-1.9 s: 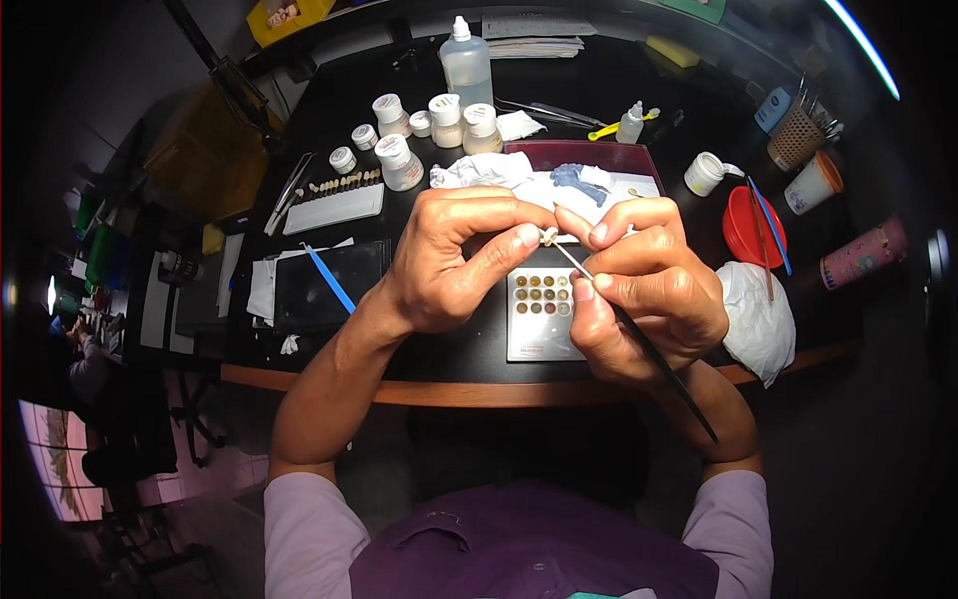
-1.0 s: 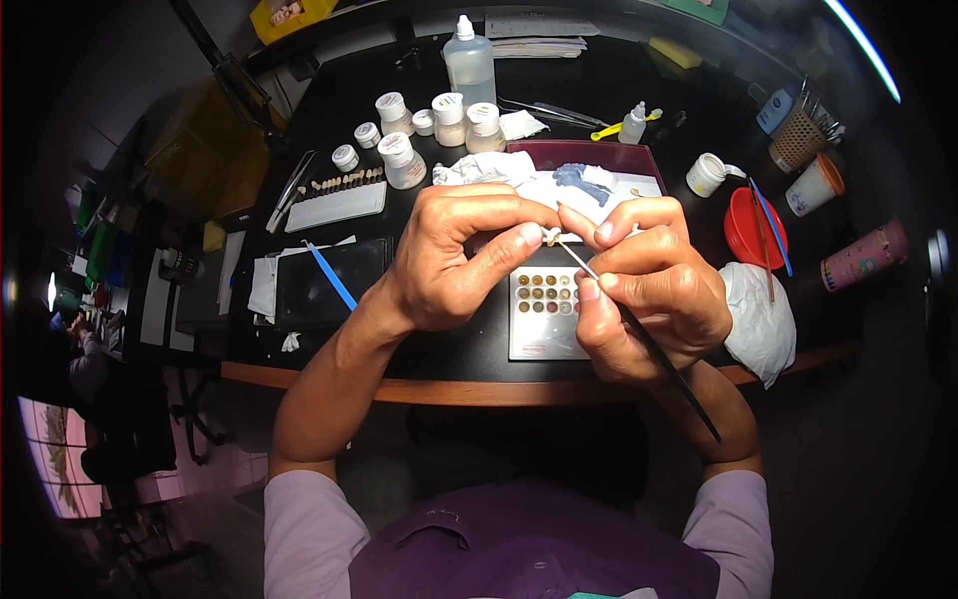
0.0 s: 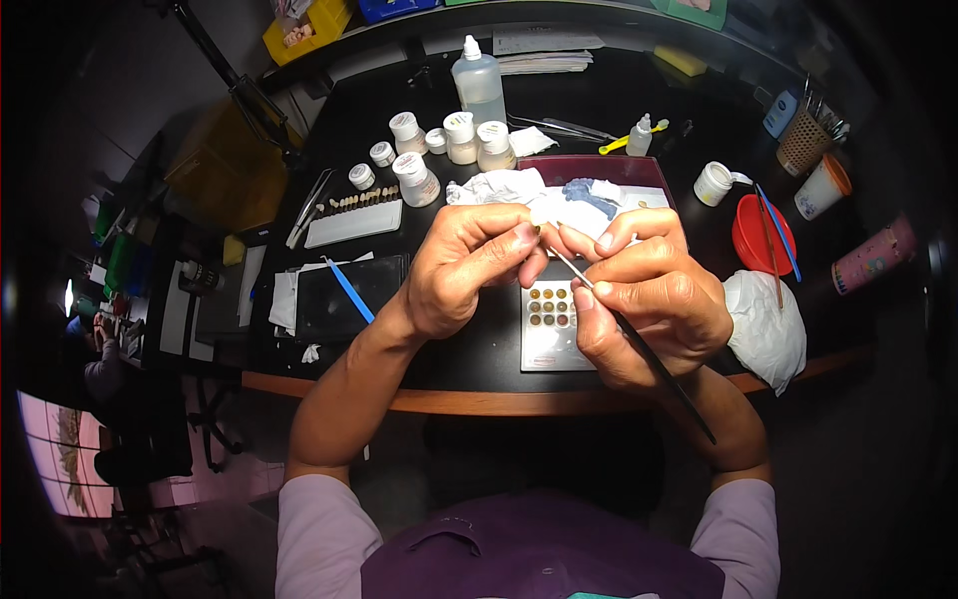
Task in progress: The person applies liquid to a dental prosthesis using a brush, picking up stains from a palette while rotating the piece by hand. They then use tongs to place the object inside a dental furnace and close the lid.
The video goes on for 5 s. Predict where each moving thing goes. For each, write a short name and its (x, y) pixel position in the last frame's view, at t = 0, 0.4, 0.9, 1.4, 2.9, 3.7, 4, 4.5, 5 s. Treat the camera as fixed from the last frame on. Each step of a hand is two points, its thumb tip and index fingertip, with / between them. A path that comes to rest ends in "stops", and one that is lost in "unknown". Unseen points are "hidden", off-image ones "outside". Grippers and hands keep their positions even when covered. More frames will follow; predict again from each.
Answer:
thin black-handled brush: (632, 337) (634, 337) (628, 337) (629, 337) (637, 302) (634, 303) (653, 314) (648, 328) (644, 331)
small ivory dental crown: (537, 220) (541, 235) (533, 239) (533, 238) (548, 198) (552, 198) (558, 202) (549, 226) (545, 227)
left hand: (526, 232)/(558, 252) (534, 239)/(563, 251) (530, 239)/(562, 252) (530, 239)/(562, 250) (536, 219)/(573, 244) (543, 221)/(576, 248) (547, 225)/(579, 251) (536, 235)/(562, 249) (536, 233)/(567, 244)
right hand: (578, 296)/(602, 296) (584, 294)/(601, 292) (577, 296)/(597, 291) (572, 296)/(594, 289) (586, 244)/(593, 241) (582, 248)/(591, 247) (597, 259)/(613, 258) (594, 276)/(613, 282) (590, 271)/(609, 279)

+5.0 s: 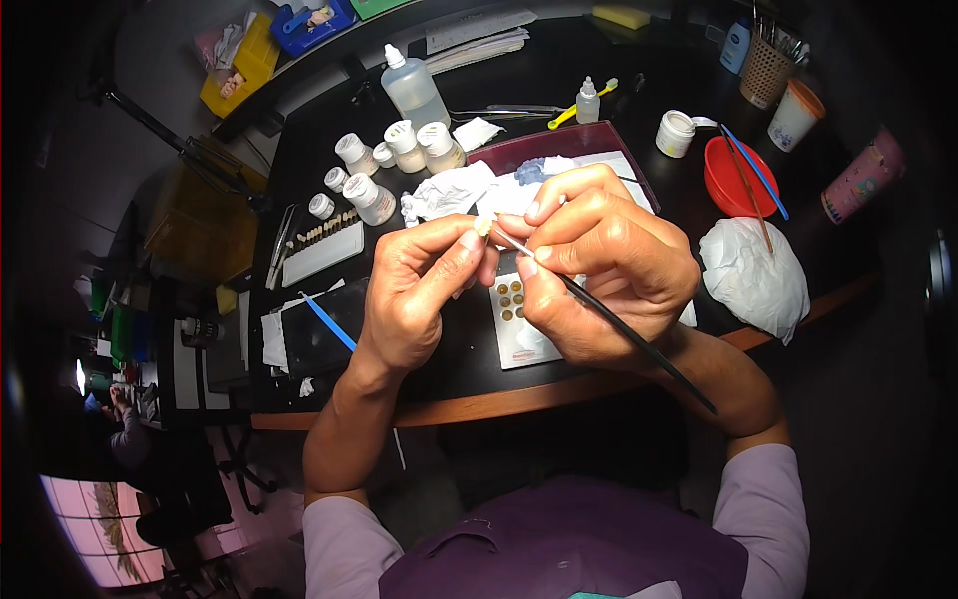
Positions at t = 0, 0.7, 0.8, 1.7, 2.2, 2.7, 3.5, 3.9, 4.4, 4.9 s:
thin black-handled brush: (605, 314) (601, 313) (601, 312) (605, 316) (604, 312) (605, 314) (624, 328) (617, 331) (622, 339) (616, 341)
small ivory dental crown: (485, 223) (485, 222) (487, 221) (498, 216) (501, 215) (503, 214) (501, 259) (501, 263) (503, 273) (500, 276)
left hand: (474, 233)/(514, 235) (472, 233)/(510, 236) (472, 233)/(511, 238) (482, 234)/(511, 244) (489, 234)/(522, 233) (486, 235)/(517, 235) (477, 263)/(509, 236) (475, 266)/(509, 240) (474, 273)/(504, 241) (475, 275)/(504, 242)
right hand: (535, 261)/(552, 267) (529, 264)/(545, 269) (530, 268)/(546, 270) (539, 263)/(560, 268) (536, 262)/(556, 264) (538, 263)/(558, 269) (552, 296)/(573, 292) (548, 299)/(566, 298) (552, 309)/(569, 305) (548, 309)/(565, 308)

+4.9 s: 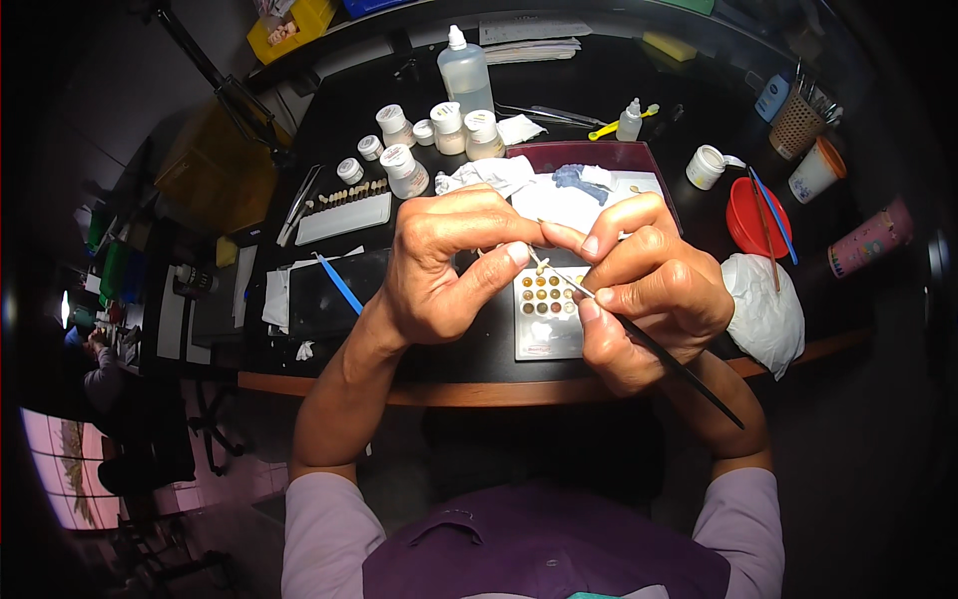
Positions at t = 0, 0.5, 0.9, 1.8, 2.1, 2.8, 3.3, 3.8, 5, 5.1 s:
thin black-handled brush: (647, 341) (648, 342) (647, 341) (642, 338) (641, 339) (640, 339) (637, 336) (638, 329) (660, 317) (653, 312)
small ivory dental crown: (542, 265) (542, 265) (540, 261) (544, 256) (543, 255) (543, 255) (544, 249) (540, 232) (549, 195) (537, 185)
metal locking tweezers: (533, 256) (533, 256) (531, 254) (533, 249) (533, 248) (532, 248) (533, 243) hidden (530, 201) (518, 191)
left hand: (520, 260)/(549, 234) (520, 260)/(549, 234) (516, 258)/(548, 234) (518, 257)/(550, 235) (519, 257)/(551, 235) (518, 256)/(551, 234) (518, 252)/(550, 236) (521, 238)/(556, 240) (512, 204)/(530, 191) (504, 194)/(521, 180)
right hand: (585, 303)/(607, 303) (587, 305)/(609, 305) (588, 301)/(610, 304) (582, 298)/(603, 300) (581, 299)/(603, 302) (580, 300)/(602, 303) (580, 297)/(599, 299) (580, 288)/(602, 288) (598, 262)/(617, 264) (594, 259)/(612, 259)

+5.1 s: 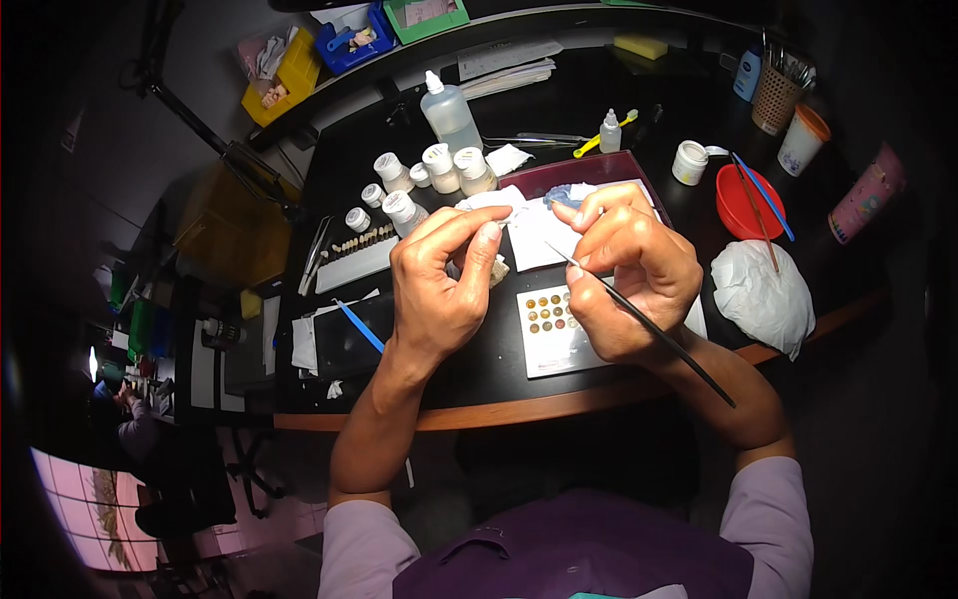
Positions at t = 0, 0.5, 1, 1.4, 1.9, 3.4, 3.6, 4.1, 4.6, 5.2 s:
thin black-handled brush: (641, 317) (646, 326) (750, 364) (724, 364) (745, 371) (718, 346) (699, 345) (650, 276) (611, 264) (612, 278)
small ivory dental crown: (522, 214) (508, 213) (511, 222) (544, 247) (525, 221) (465, 215) (448, 202) (446, 191) (475, 196) (480, 197)
metal locking tweezers: (506, 223) (498, 222) (498, 226) (532, 247) (515, 223) (472, 240) (458, 232) (451, 219) (475, 214) (479, 214)
left hand: (493, 228)/(508, 212) (483, 224)/(495, 211) (487, 227)/(493, 218) (513, 244)/(523, 231) (503, 225)/(510, 214) (449, 232)/(514, 228) (432, 225)/(501, 219) (427, 216)/(490, 213) (444, 221)/(506, 213) (448, 219)/(509, 212)
right hand: (579, 276)/(594, 274) (590, 280)/(604, 280) (712, 313)/(724, 308) (693, 325)/(694, 327) (709, 336)/(709, 342) (691, 328)/(696, 328) (665, 326)/(668, 316) (602, 297)/(596, 288) (570, 300)/(567, 297) (568, 313)/(565, 307)

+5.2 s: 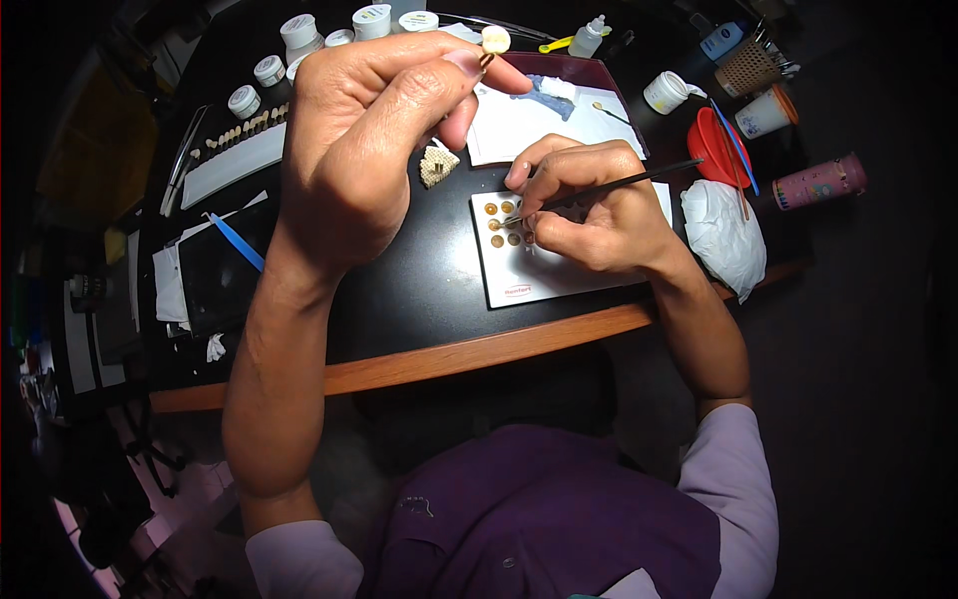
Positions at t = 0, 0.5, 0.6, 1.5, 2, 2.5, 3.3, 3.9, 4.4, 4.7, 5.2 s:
thin black-handled brush: (603, 189) (602, 188) (602, 188) (672, 235) (651, 245) (649, 243) (648, 245) (647, 246) (648, 247) (651, 249) (644, 242)
small ivory dental crown: (495, 39) (496, 38) (498, 41) (475, 88) (463, 90) (469, 84) (461, 86) stops
left hand: (445, 54)/(516, 76) (442, 57)/(513, 76) (447, 58)/(513, 77) (449, 104)/(510, 104) (450, 105)/(508, 103) (457, 91)/(522, 89) (450, 89)/(522, 87) stops
right hand: (540, 224)/(535, 216) (544, 220)/(535, 214) (546, 219)/(537, 214) (576, 158)/(611, 138) (565, 163)/(598, 161) (560, 155)/(591, 154) (560, 161)/(596, 157) (559, 160)/(596, 161) (561, 161)/(594, 158) (571, 166)/(602, 162) (565, 161)/(598, 154)

